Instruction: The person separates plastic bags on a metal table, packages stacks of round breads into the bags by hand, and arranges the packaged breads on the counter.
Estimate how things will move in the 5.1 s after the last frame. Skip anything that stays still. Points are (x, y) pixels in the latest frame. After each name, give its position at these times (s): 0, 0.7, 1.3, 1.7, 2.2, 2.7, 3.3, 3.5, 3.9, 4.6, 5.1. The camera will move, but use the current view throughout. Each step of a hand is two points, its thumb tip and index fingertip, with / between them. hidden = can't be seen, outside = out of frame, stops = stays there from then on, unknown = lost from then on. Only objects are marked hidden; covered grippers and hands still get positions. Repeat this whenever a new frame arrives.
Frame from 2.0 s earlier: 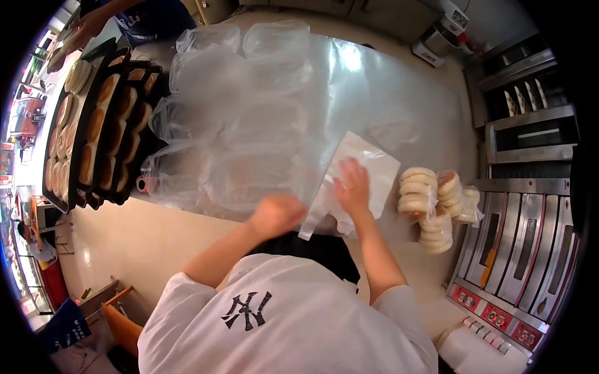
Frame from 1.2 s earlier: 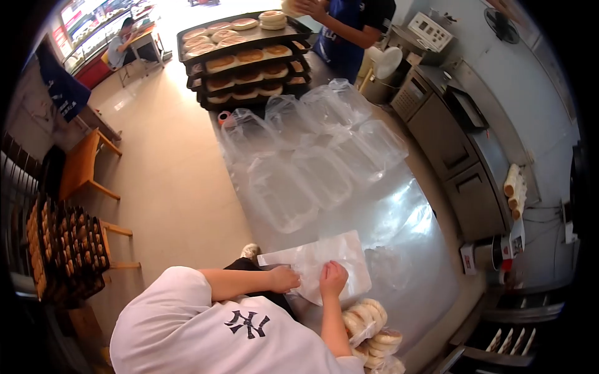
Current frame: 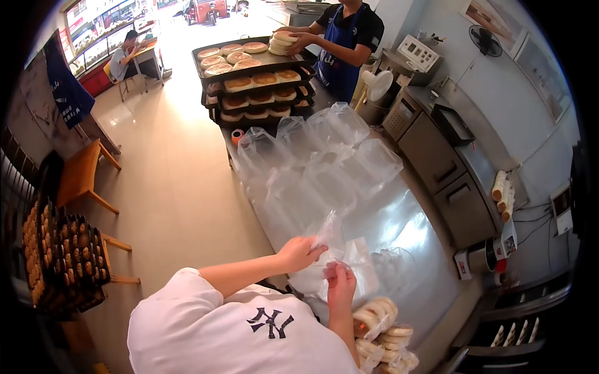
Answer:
clear plastic bag: (323, 251) (322, 264) (325, 261) (323, 260) (324, 243) (394, 210) (421, 201) (422, 202) (421, 207) (398, 220) (407, 206)
left hand: (325, 250)/(320, 250) (324, 263)/(321, 256) (334, 267)/(330, 266) (329, 269)/(330, 263) (292, 184)/(287, 188) (390, 157)/(404, 158) (409, 207)/(406, 208) (419, 176)/(419, 177) (398, 185)/(396, 188) (386, 214)/(395, 209) (395, 197)/(401, 192)
right hand: (339, 265)/(334, 263) (340, 267)/(341, 269) (340, 267)/(339, 272) (333, 261)/(333, 266) (365, 284)/(366, 290) (423, 244)/(424, 244) (426, 206)/(446, 198) (443, 209)/(449, 208) (440, 228)/(444, 229) (405, 231)/(409, 227) (415, 217)/(416, 217)

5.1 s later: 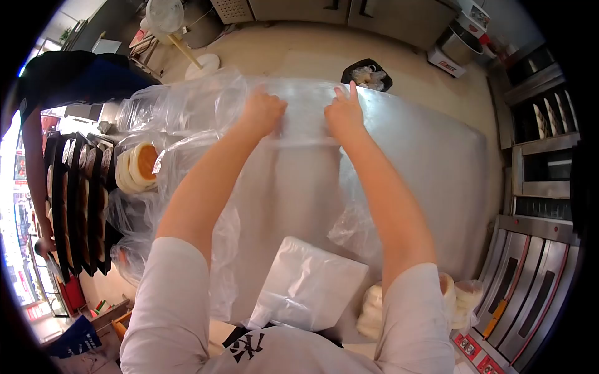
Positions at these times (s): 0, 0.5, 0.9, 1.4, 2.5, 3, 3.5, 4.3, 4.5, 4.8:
stack of flat plastic bags: (311, 284) (312, 287) (305, 289) (292, 311) (307, 292) stops
clear plastic bag: hidden hidden (297, 300) (288, 364) (263, 353) (313, 360) outside outside outside outside
left hand: (273, 128)/(275, 107) (283, 330)/(283, 320) (272, 350)/(279, 344) outside/(279, 362) (246, 359)/(253, 357) (258, 330)/(268, 331) outside (183, 363)/(186, 369) outside unknown
right hand: (335, 119)/(336, 114) (295, 284)/(296, 272) (287, 295)/(287, 291) outside (299, 370)/(295, 368) outside outside outside outside outside

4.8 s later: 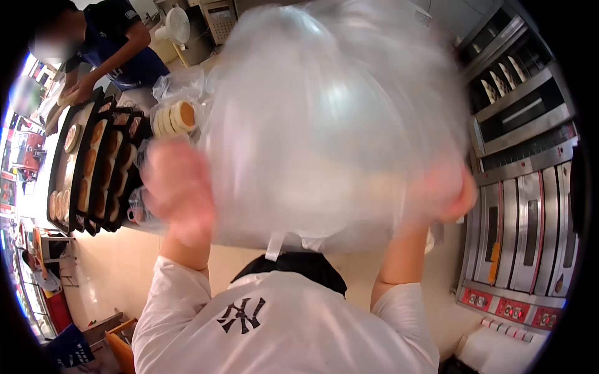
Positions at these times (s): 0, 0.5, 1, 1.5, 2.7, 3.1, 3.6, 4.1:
clear plastic bag: (328, 122) (303, 127) (295, 138) (293, 109) stops
bagged stack of round breads: (415, 233) (415, 233) (415, 233) (415, 233) (416, 238) (446, 161) (432, 168) (432, 199)
bagged stack of round breads: (448, 202) (448, 202) (448, 202) (448, 202) (448, 202) (448, 202) (447, 204) (446, 235)
left hand: (233, 94)/(239, 76) (273, 117)/(266, 120) (279, 136)/(279, 130) (297, 118)/(300, 111) (422, 234)/(413, 233) (456, 151)/(448, 153) (446, 172)/(432, 170) (449, 204)/(437, 198)
right hand: (381, 117)/(383, 125) (337, 93)/(341, 87) (316, 143)/(313, 132) (316, 122)/(317, 120) (443, 234)/(435, 218) (470, 156)/(462, 151) (457, 178)/(455, 170) (457, 207)/(455, 200)

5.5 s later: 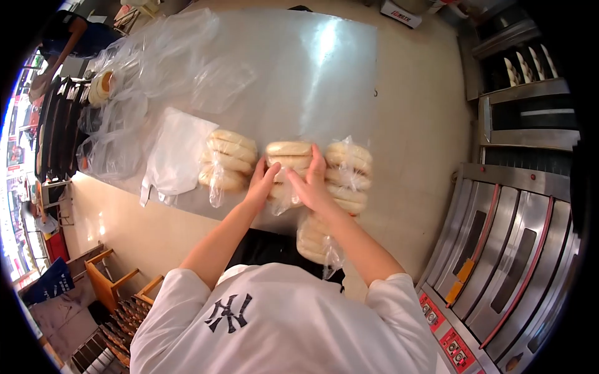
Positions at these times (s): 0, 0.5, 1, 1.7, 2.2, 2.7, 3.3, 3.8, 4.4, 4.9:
bagged stack of round breads: (288, 171) (350, 99) (351, 113) stops
bagged stack of round breads: (228, 162) (228, 162) (228, 162) (280, 68) (358, 63) (351, 55) (345, 61) (347, 55) stops
left hand: (278, 163)/(267, 156) (345, 83)/(334, 85) (244, 125)/(228, 99) (264, 69)/(262, 43) (352, 56)/(339, 45) (332, 79)/(324, 64) (144, 234)/(143, 225) (151, 215)/(150, 200) (136, 223)/(135, 211) (106, 207)/(107, 201)
right hand: (285, 172)/(312, 145) (358, 96)/(378, 78) (327, 131)/(355, 104) (288, 68)/(322, 47) (366, 60)/(380, 57) (359, 54)/(369, 38) (329, 80)/(350, 65) (325, 54)/(340, 41) (150, 188)/(141, 172) (165, 157)/(170, 149)

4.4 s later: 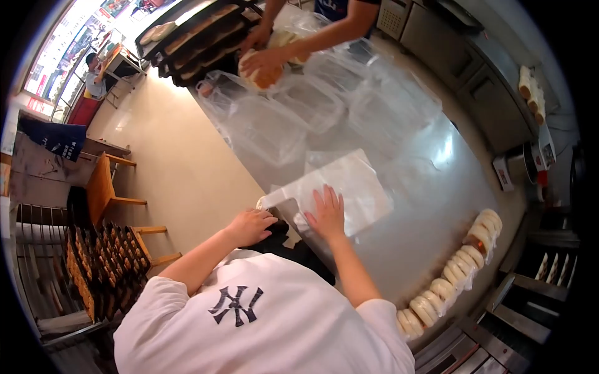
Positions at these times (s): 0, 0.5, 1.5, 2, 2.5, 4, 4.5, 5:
stack of flat plastic bags: (342, 194) (347, 199) (379, 222) (380, 244) stops
clear plastic bag: hidden (342, 191) (432, 313) (417, 264) (327, 188) (306, 199) (309, 202) (379, 176)
left hand: (269, 232)/(275, 220) (230, 178)/(238, 173) (372, 271)/(390, 261) (398, 278)/(398, 273) (276, 155)/(282, 157) (305, 218)/(317, 205) (269, 144)/(264, 148) (291, 120)/(292, 112)
right hand: (309, 212)/(315, 192) (340, 196)/(350, 194) (435, 336)/(439, 331) (424, 289)/(424, 286) (318, 239)/(317, 230) (316, 205)/(314, 212) (366, 253)/(371, 260) (456, 270)/(464, 256)

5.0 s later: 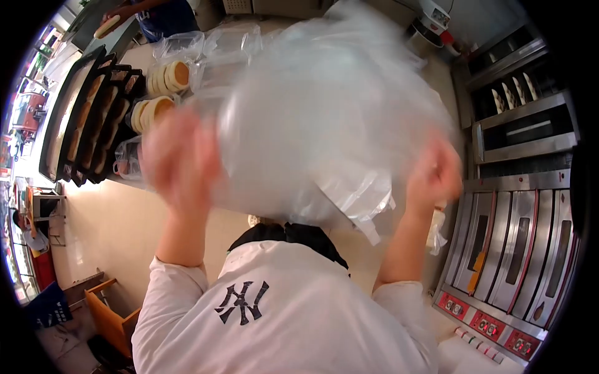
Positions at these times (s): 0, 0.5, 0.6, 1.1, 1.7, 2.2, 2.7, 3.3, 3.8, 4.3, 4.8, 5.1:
stack of flat plastic bags: (358, 192) (358, 192) (358, 192) (358, 192) (358, 192) (354, 173) (364, 172) (365, 173) (346, 180) stops
clear plastic bag: (323, 117) (311, 172) (306, 176) (304, 169) (284, 130) stops
clear plastic bag: hidden hidden hidden hidden hidden (356, 169) (360, 167) (322, 183) (227, 206) (230, 200) (268, 211) (277, 209)
left hand: (225, 123)/(224, 115) (268, 182)/(272, 191) (269, 180)/(272, 190) (288, 174)/(289, 156) (262, 130)/(260, 121) (312, 183)/(316, 174) (363, 190)/(355, 179) (282, 156)/(284, 162) (184, 225)/(183, 223) (249, 222)/(246, 210) (205, 197)/(205, 202) (270, 213)/(273, 210)
right hand: (431, 141)/(428, 128) (339, 137)/(343, 131) (325, 131)/(331, 122) (320, 172)/(318, 155) (305, 134)/(307, 129) (343, 172)/(347, 167) (368, 185)/(370, 180) (373, 198)/(366, 202) (279, 194)/(277, 198) (243, 208)/(251, 213) (332, 207)/(342, 215) (288, 202)/(283, 184)

